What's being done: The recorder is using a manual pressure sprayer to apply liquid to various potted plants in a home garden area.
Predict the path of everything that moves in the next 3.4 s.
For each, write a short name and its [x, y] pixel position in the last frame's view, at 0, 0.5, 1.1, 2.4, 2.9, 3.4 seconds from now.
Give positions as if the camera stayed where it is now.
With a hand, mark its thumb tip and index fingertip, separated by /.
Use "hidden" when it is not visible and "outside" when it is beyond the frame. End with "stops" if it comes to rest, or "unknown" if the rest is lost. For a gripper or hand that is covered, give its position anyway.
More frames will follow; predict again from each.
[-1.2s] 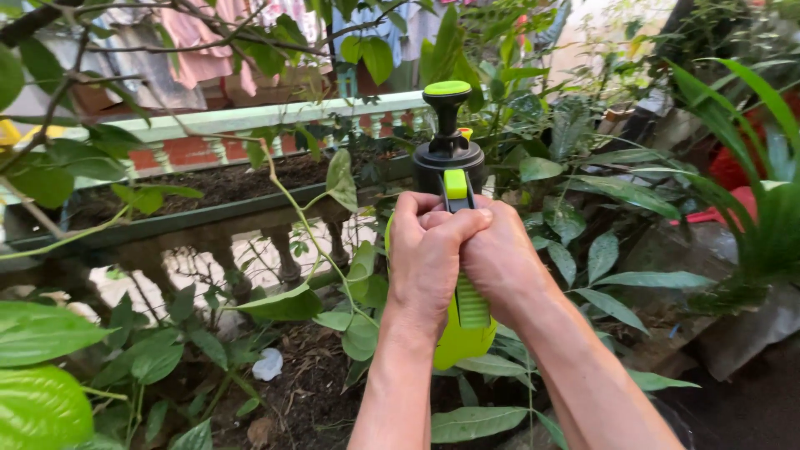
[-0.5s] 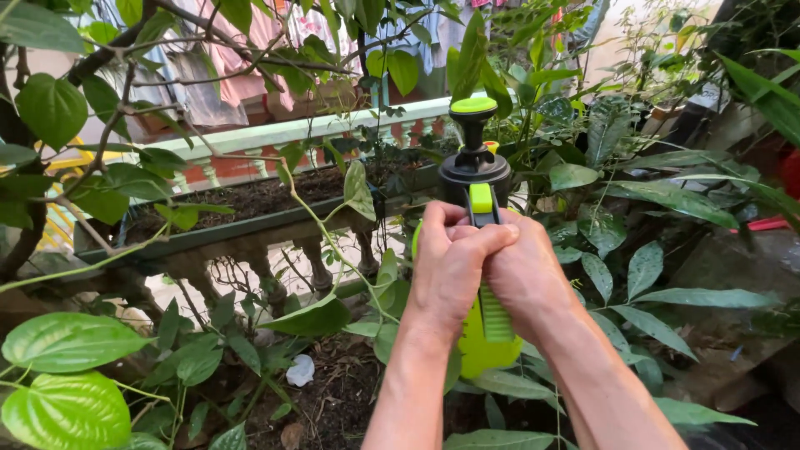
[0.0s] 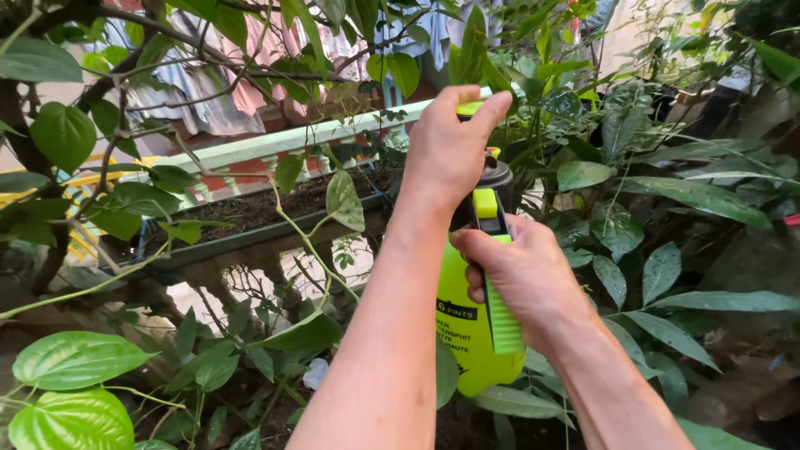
green pump pressure sprayer: [478, 256] [478, 249] [463, 269] [569, 428] outside outside
left hand: [508, 94]/[475, 89] [516, 67]/[499, 59] [489, 88]/[476, 81] [406, 311]/[461, 296] [474, 370]/[523, 342] [470, 398]/[521, 367]
right hand: [453, 237]/[460, 244] [496, 196]/[476, 242] [474, 210]/[462, 253] [568, 386]/[581, 407] outside outside

